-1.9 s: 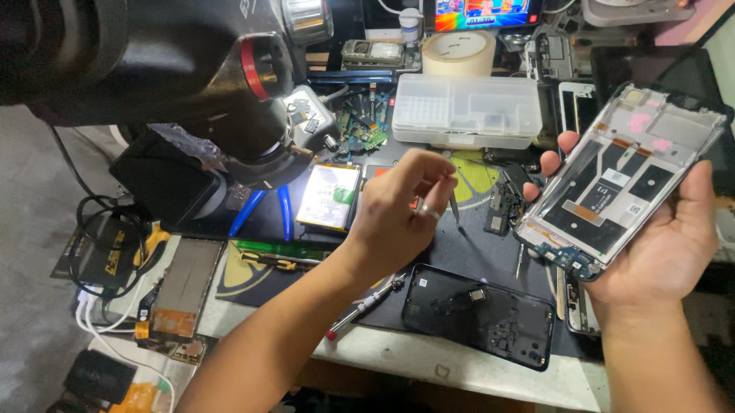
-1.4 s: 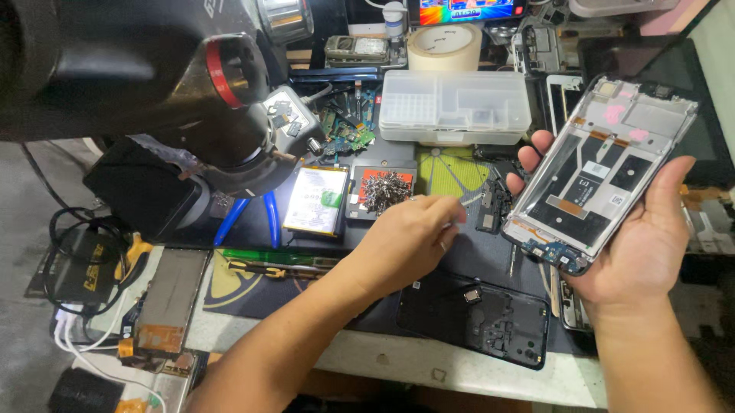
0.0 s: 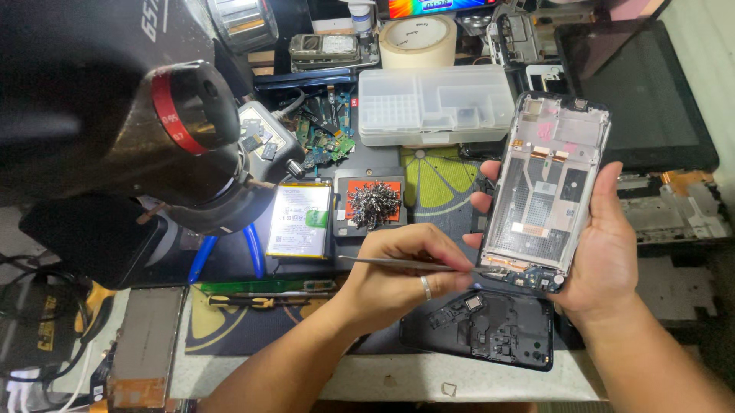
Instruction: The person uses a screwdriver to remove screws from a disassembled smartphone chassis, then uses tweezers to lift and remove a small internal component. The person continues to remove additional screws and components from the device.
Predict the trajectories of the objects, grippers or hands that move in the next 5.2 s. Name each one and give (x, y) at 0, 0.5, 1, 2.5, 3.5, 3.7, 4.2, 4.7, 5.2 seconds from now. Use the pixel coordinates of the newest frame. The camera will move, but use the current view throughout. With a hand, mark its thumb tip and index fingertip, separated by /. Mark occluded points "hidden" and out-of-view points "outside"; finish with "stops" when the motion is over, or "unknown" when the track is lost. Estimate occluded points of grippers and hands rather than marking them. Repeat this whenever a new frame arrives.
smartphone chassis: (543, 192) (543, 190) (543, 194) (550, 196) (504, 214) (509, 208) (509, 207) (509, 208) (496, 214)
thin metal pry tool: (408, 265) (412, 274) (410, 274) (375, 311) (423, 338) (431, 332) (425, 324) (428, 326) (426, 311)
small blue circuit board: (528, 276) (526, 273) (530, 270) (533, 281) (513, 298) (520, 293) (520, 293) (521, 294) (514, 303)
left hand: (462, 285)/(460, 273) (465, 284)/(460, 273) (468, 281)/(466, 265) (454, 290)/(454, 281) (463, 324)/(465, 304) (468, 325)/(462, 313) (464, 319)/(458, 310) (468, 324)/(462, 312) (456, 308)/(449, 306)
right hand: (626, 161)/(518, 147) (628, 160)/(516, 145) (632, 159)/(519, 145) (644, 159)/(516, 147) (555, 186)/(468, 181) (563, 179)/(475, 176) (575, 175)/(477, 172) (577, 176)/(476, 176) (566, 180)/(461, 187)

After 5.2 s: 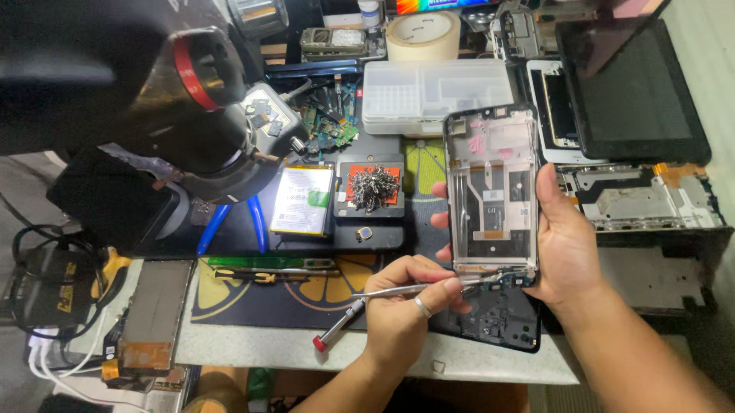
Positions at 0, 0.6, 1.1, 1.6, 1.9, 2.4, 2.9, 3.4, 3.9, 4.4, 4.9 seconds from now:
smartphone chassis: (493, 195) (509, 190) (551, 168) (594, 155) (581, 160) (557, 169) (506, 198) (507, 198) (512, 181) (517, 174) (567, 153)
thin metal pry tool: (423, 287) (437, 304) (452, 312) (480, 306) (495, 316) (430, 315) (419, 293) (409, 271) (397, 248) (395, 269) (383, 226)
small blue circuit board: (506, 279) (469, 288) (476, 308) hidden hidden hidden hidden hidden hidden hidden hidden
left hand: (452, 285)/(445, 284) (457, 308)/(450, 286) (492, 319)/(477, 319) (487, 321)/(485, 313) (498, 335)/(497, 330) (451, 328)/(446, 335) (365, 150)/(376, 145) (394, 154)/(399, 145) (434, 243)/(452, 213) (419, 256)/(447, 232) (385, 240)/(392, 247)
right hand: (559, 161)/(461, 170) (574, 156)/(481, 153) (627, 147)/(527, 128) (690, 156)/(566, 125) (694, 135)/(559, 107) (658, 142)/(531, 120) (591, 156)/(484, 152) (592, 156)/(484, 153) (569, 157)/(490, 150) (570, 151)/(492, 147) (629, 138)/(544, 116)

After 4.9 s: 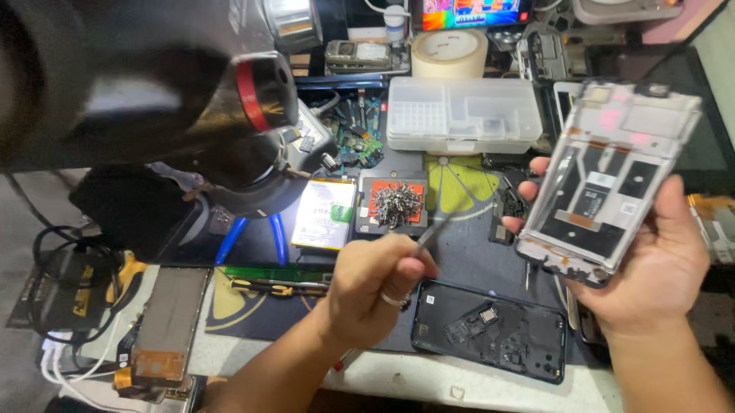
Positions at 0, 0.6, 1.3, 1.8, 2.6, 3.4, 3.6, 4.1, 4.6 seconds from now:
smartphone chassis: (606, 181) (681, 175) (665, 193) (628, 231) (577, 289) (540, 290) (543, 293) (563, 281) (557, 281)
thin metal pry tool: (416, 249) (438, 233) (457, 220) stops
silver screwdriver with red cap: (345, 361) hidden hidden (379, 334) (469, 195) (464, 205) stops
left hand: (420, 265)/(424, 270) (469, 241)/(459, 232) (426, 256)/(426, 258) (391, 338)/(380, 328) (427, 185)/(420, 174) (437, 176)/(430, 168) (431, 175)/(433, 169) stops
right hand: (677, 172)/(579, 141) outside/(654, 140) outside/(640, 162) (639, 200)/(605, 170) (567, 230)/(483, 197) (519, 242)/(487, 255) (519, 247)/(482, 261) stops

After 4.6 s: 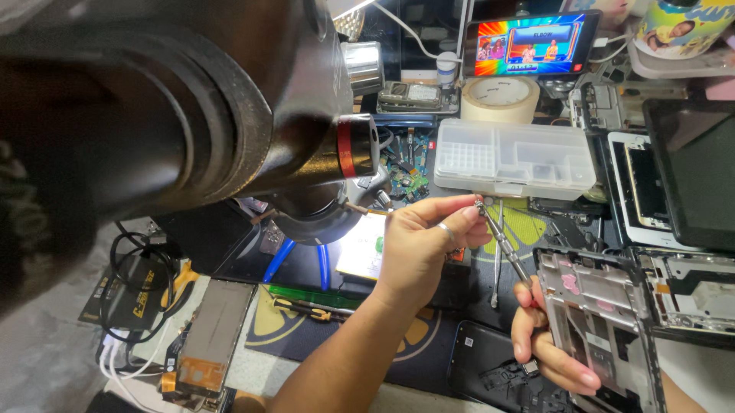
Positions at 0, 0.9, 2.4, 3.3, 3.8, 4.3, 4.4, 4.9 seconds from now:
left hand: (470, 211)/(478, 202) (471, 214)/(468, 209) (431, 234)/(441, 227) (475, 221)/(480, 197) (471, 217)/(475, 205) (450, 224)/(462, 209) (444, 233)/(460, 215) (437, 227)/(442, 225)

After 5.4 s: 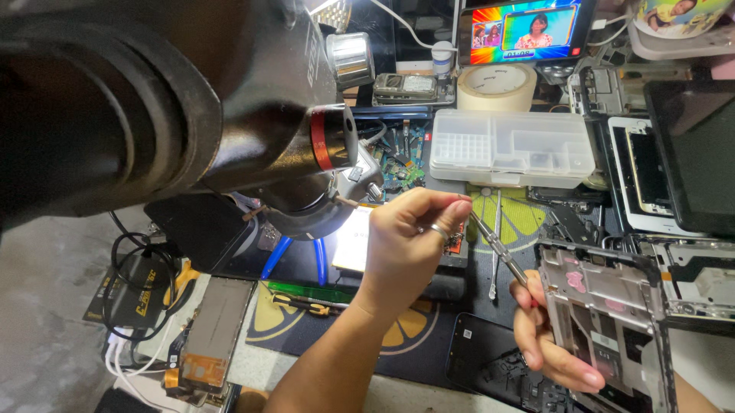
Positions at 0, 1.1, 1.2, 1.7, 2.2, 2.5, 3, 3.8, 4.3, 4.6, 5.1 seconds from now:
smartphone chassis: (605, 327) (624, 325) (626, 326) (635, 325) (626, 320) (627, 319) (625, 318) (625, 315) (607, 326) (618, 320) (631, 311)
silver screwdriver with red cap: (497, 247) (508, 251) (509, 251) (518, 252) (516, 250) (517, 248) (514, 245) (518, 240) (505, 251) (516, 239) (537, 246)
left hand: (466, 207)/(465, 205) (474, 210)/(485, 208) (472, 211)/(479, 209) (471, 219)/(474, 205) (475, 218)/(475, 204) (477, 218)/(480, 207) (440, 225)/(449, 202) (453, 231)/(453, 229) (473, 214)/(472, 209) (474, 214)/(467, 200) (523, 256)/(548, 234)
right hand: (554, 285)/(523, 306) (600, 293)/(532, 311) (603, 293)/(533, 312) (591, 288)/(547, 316) (601, 288)/(539, 308) (605, 287)/(538, 304) (581, 285)/(533, 300) (567, 272)/(538, 299) (586, 273)/(529, 306) (589, 264)/(549, 297) (634, 270)/(564, 282)

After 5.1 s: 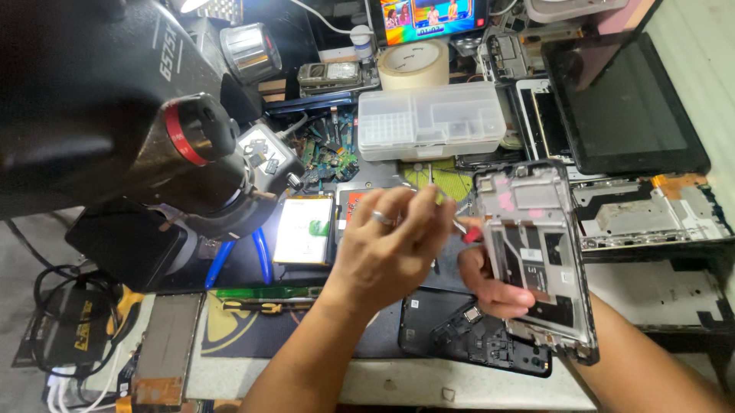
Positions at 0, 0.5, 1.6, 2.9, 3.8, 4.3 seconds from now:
smartphone chassis: (534, 259) (569, 232) (491, 188) (489, 194) (540, 199) (565, 218)
silver screwdriver with red cap: (446, 215) (502, 309) (478, 316) (436, 272) (420, 225) (410, 210)
left hand: (434, 226)/(449, 201) (498, 301)/(496, 284) (476, 281)/(496, 253) (451, 241)/(435, 235) (429, 229)/(422, 208) (389, 236)/(399, 209)
right hand: (533, 221)/(476, 243) (552, 185)/(480, 188) (553, 171)/(469, 171) (563, 190)/(475, 190) (517, 202)/(509, 174) (611, 178)/(574, 194)

